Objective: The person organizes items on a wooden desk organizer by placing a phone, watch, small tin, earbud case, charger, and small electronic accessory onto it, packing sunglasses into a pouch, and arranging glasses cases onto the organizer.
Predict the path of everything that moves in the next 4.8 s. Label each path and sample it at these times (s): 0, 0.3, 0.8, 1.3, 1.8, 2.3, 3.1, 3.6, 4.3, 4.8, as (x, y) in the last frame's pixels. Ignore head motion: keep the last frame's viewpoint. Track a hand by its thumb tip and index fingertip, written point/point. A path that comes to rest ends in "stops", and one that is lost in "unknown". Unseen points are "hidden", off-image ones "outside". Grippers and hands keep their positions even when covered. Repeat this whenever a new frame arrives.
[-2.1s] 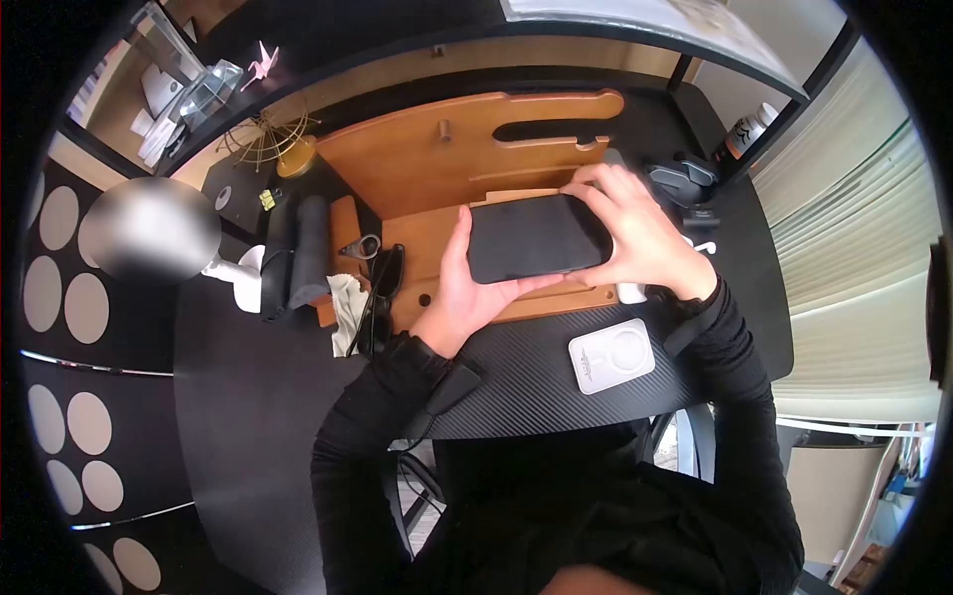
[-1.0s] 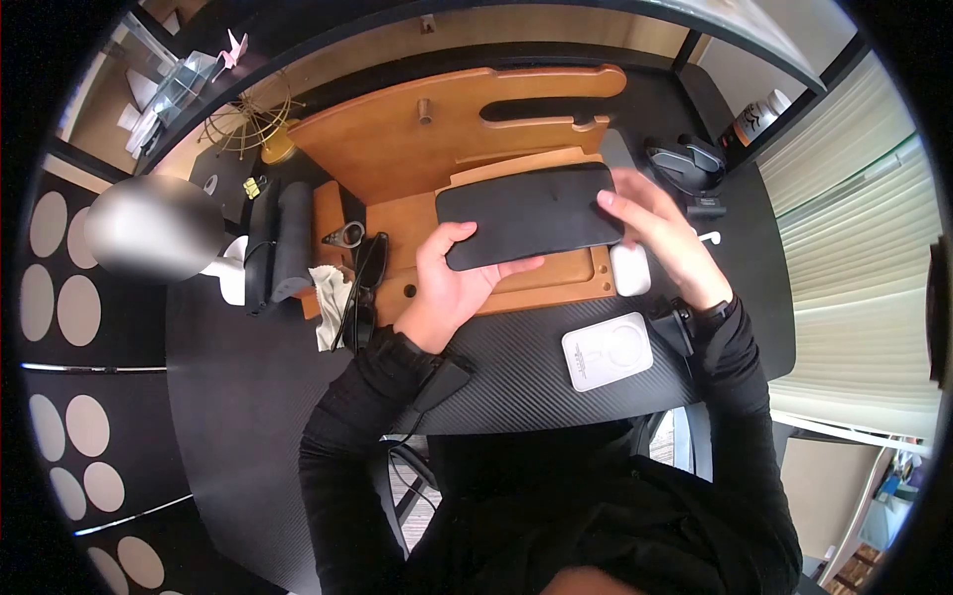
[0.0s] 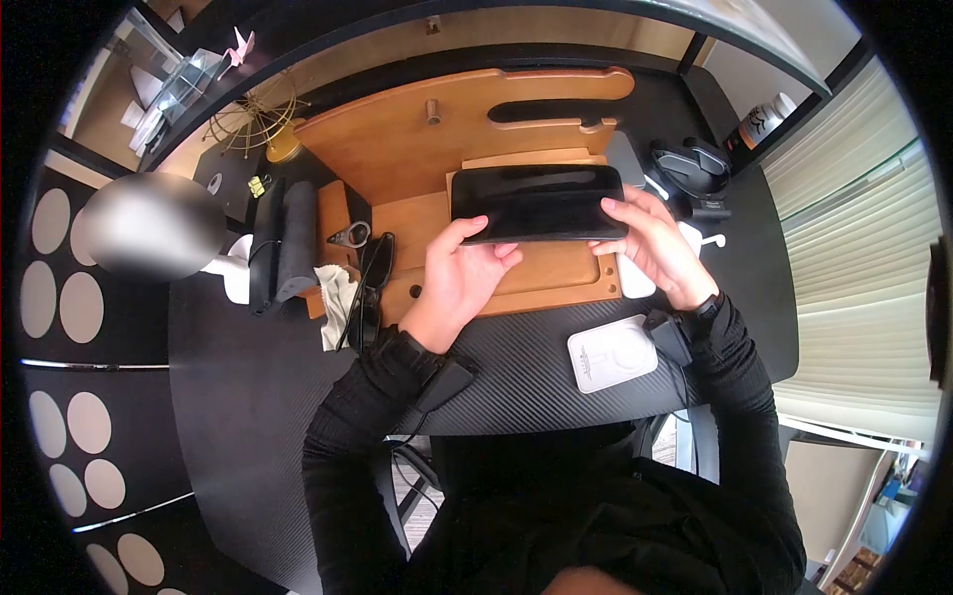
black smartphone: (538, 204) (545, 210) (547, 203) (548, 203) (558, 184) (534, 172) (535, 180) stops
dark strapped watch: (692, 165) (692, 165) (692, 165) (692, 165) (692, 165) (692, 165) (692, 162) (686, 110) (608, 102) (612, 105)
left hand: (478, 217)/(489, 215) (483, 222)/(484, 226) (486, 224)/(486, 210) (493, 229)/(494, 204) (495, 239)/(495, 200) (496, 217)/(501, 204) (508, 224)/(513, 209) (508, 229)/(516, 227) stops
right hand: (606, 194)/(586, 185) (613, 204)/(588, 187) (616, 202)/(593, 181) (613, 199)/(595, 199) (630, 174)/(624, 164) (615, 155)/(607, 140) (685, 216)/(688, 182) (705, 148)/(702, 119) (654, 154)/(636, 127) (623, 196)/(607, 131)

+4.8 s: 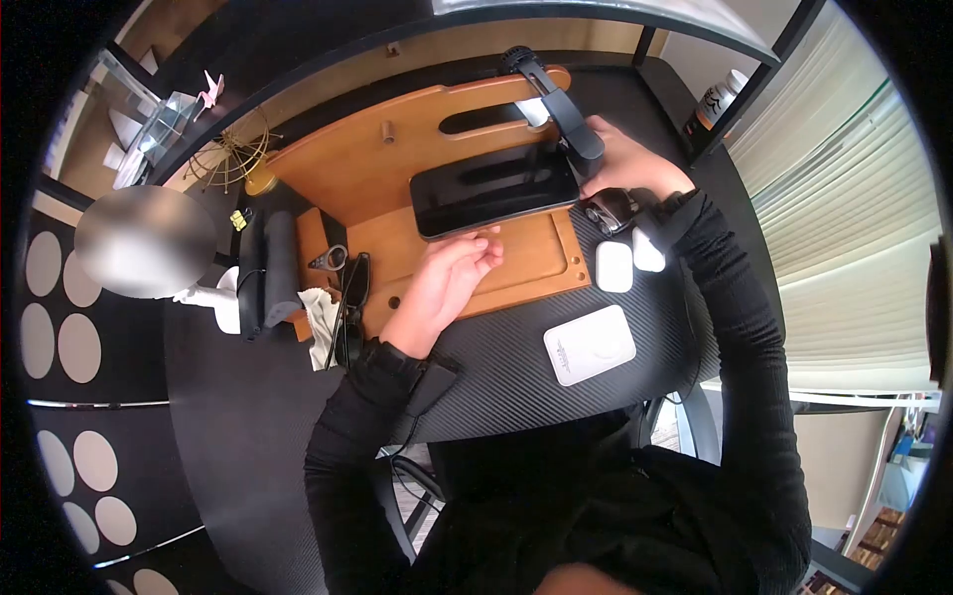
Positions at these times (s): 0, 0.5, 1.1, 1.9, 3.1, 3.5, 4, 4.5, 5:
small gray tin: (584, 167) (634, 233) (553, 249) (532, 239) (522, 223) (523, 231) stops
left hand: (476, 240)/(486, 232) (495, 256)/(509, 246) (532, 291)/(532, 272) (490, 253)/(480, 241) (490, 257)/(462, 212) (489, 259)/(462, 211) (499, 270)/(474, 222) (510, 294)/(499, 244) (537, 307)/(551, 259)
right hand: (585, 194)/(564, 133) (677, 272)/(627, 204) (584, 285)/(564, 218) (570, 262)/(567, 224) (573, 268)/(568, 251) (583, 248)/(575, 219) (649, 246)/(638, 213) (638, 275)/(622, 229) (650, 264)/(644, 225)

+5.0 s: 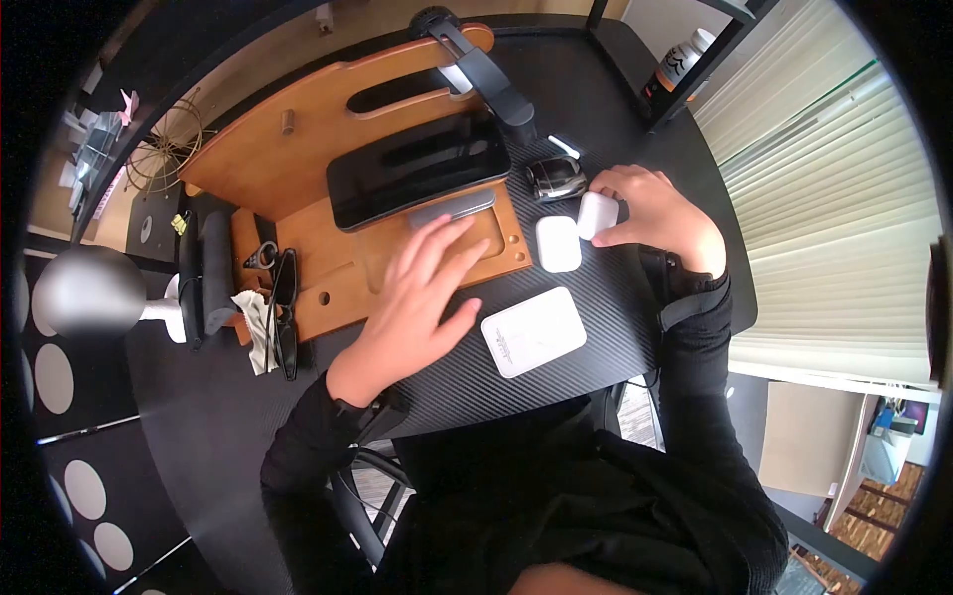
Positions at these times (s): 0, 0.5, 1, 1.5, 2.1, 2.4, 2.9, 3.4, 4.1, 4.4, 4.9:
white earbud case: (597, 216) (599, 206) (490, 269) (476, 282) (467, 277) (476, 279) (472, 280) (472, 280) (470, 278) (467, 284) (468, 286)
white earbud: (634, 193) (634, 193) (634, 193) (619, 193) (601, 192) (513, 264) (483, 275) hidden hidden hidden hidden
white earbud: (564, 147) (564, 147) (564, 147) (564, 147) (564, 147) (564, 147) (564, 147) (553, 142) (538, 182) (485, 270) (476, 279)
left hand: (469, 296)/(481, 241) (479, 288)/(472, 224) (449, 247)/(495, 237) (456, 274)/(506, 273) (447, 254)/(504, 267) (452, 257)/(504, 266) (449, 252)/(498, 266) (450, 258)/(505, 271) (453, 253)/(506, 270) (451, 251)/(500, 277) (449, 249)/(497, 281)
right hand: (603, 238)/(596, 195) (602, 224)/(599, 190) (507, 289)/(478, 249) (542, 200)/(536, 174) (617, 202)/(609, 189) (527, 268)/(508, 255) (504, 300)/(489, 275) (576, 162)/(552, 146) (565, 182)/(552, 169) (515, 281)/(499, 283) (505, 281)/(489, 283)

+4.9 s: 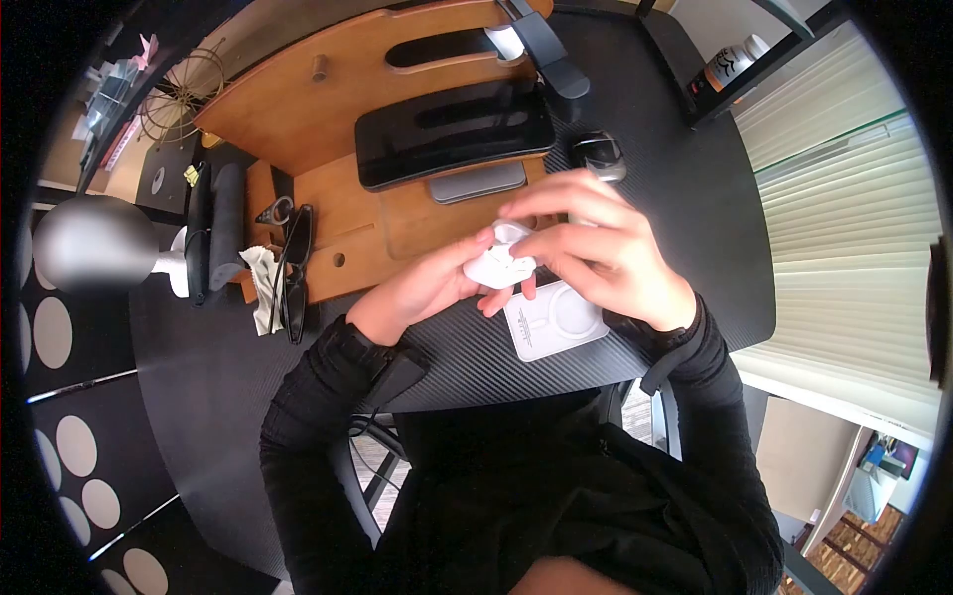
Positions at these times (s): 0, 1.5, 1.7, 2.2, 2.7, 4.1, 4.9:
white earbud case: (502, 260) (486, 277) (490, 279) (397, 266) (389, 277) (404, 231) (410, 236)
rounded white earbud case: hidden (593, 246) (580, 225) (493, 248) (476, 243) (427, 241) (420, 251)
left hand: (481, 219)/(528, 259) (494, 248)/(545, 264) (495, 256)/(540, 251) (408, 316)/(420, 222) (410, 287)/(417, 232) (418, 268)/(388, 204) (407, 281)/(382, 197)
right hand: (540, 259)/(525, 260) (589, 257)/(583, 218) (575, 231)/(574, 194) (524, 246)/(509, 206) (516, 262)/(491, 219) (485, 293)/(446, 237) (599, 170)/(603, 124)

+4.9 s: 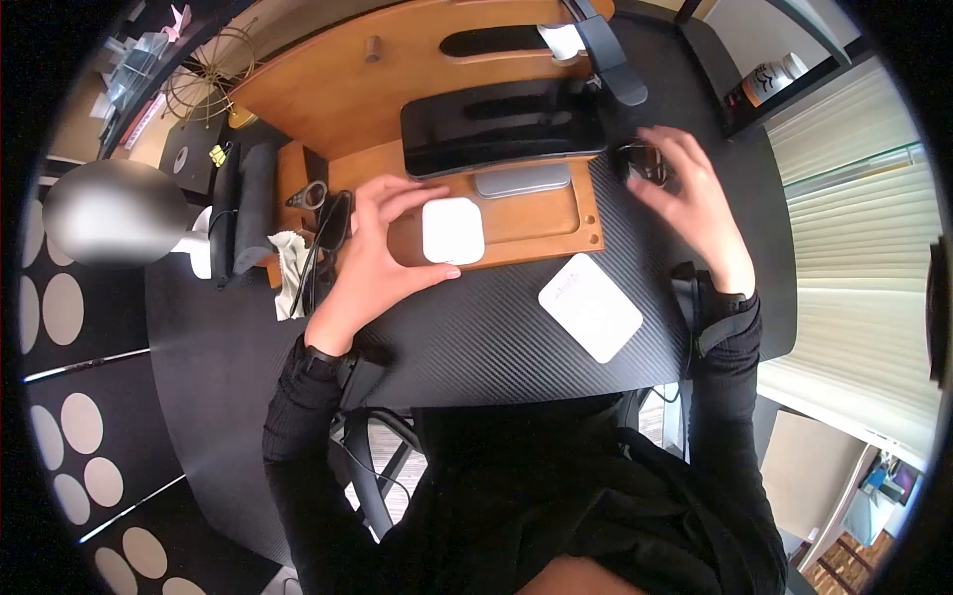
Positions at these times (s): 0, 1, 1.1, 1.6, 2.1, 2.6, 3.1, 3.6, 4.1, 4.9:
white earbud case: (451, 229) (442, 185) stops
white magnetic charger pack: (590, 306) (590, 306) (590, 306) (600, 317) (580, 315) (487, 234) (484, 229) (480, 227) (481, 225) (477, 219)
small glossy black gadget: (640, 165) (630, 187) (627, 191) (626, 203) (631, 201) (604, 218) (582, 223) (573, 217) (560, 207) (558, 207)
left hand: (445, 274)/(425, 188) (451, 198)/(395, 116) (443, 197)/(383, 123) (564, 351)/(595, 301) (550, 349)/(580, 297) (481, 274)/(476, 231) (457, 272)/(421, 252) (453, 264)/(408, 209) (453, 264)/(410, 217) (455, 252)/(403, 179)
right hand: (641, 176)/(648, 131) (624, 213)/(623, 150) (619, 221)/(620, 154) (610, 235)/(626, 168) (618, 188)/(626, 162) (604, 199)/(604, 178) (586, 218)/(597, 186) (581, 256)/(584, 192) (563, 244)/(574, 177) (565, 243)/(572, 176)

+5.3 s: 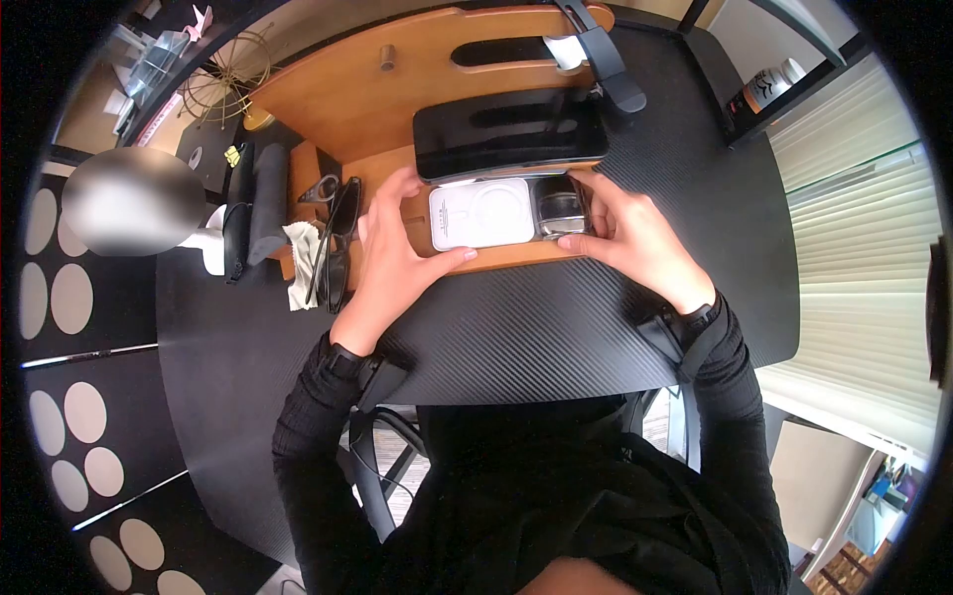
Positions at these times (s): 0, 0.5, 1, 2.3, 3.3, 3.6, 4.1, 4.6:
white magnetic charger pack: (481, 214) (448, 216) (448, 216) (448, 216) (448, 216) (448, 216) hidden hidden
small glossy black gadget: (560, 207) (558, 206) (558, 206) (529, 213) stops
black sunglasses: (341, 242) (341, 242) (338, 243) (382, 289) (343, 351) (347, 330) (378, 318) (384, 311)
white cleaning cloth: (304, 263) (304, 263) (296, 237) (288, 252) (373, 319) (363, 295) (392, 287) (401, 283)
left hand: (467, 254)/(410, 168) (439, 277)/(401, 176) (330, 272)/(313, 259) (364, 295)/(372, 273) (353, 320)/(364, 302) (340, 285)/(345, 275) (250, 224)/(223, 207) (214, 242)/(203, 202)
right hand: (566, 242)/(576, 181) (570, 239)/(574, 175) (572, 240)/(574, 178) (431, 290)/(424, 272) (405, 315)/(388, 290) (420, 316)/(382, 278) (438, 280)/(410, 268) (449, 276)/(426, 264)

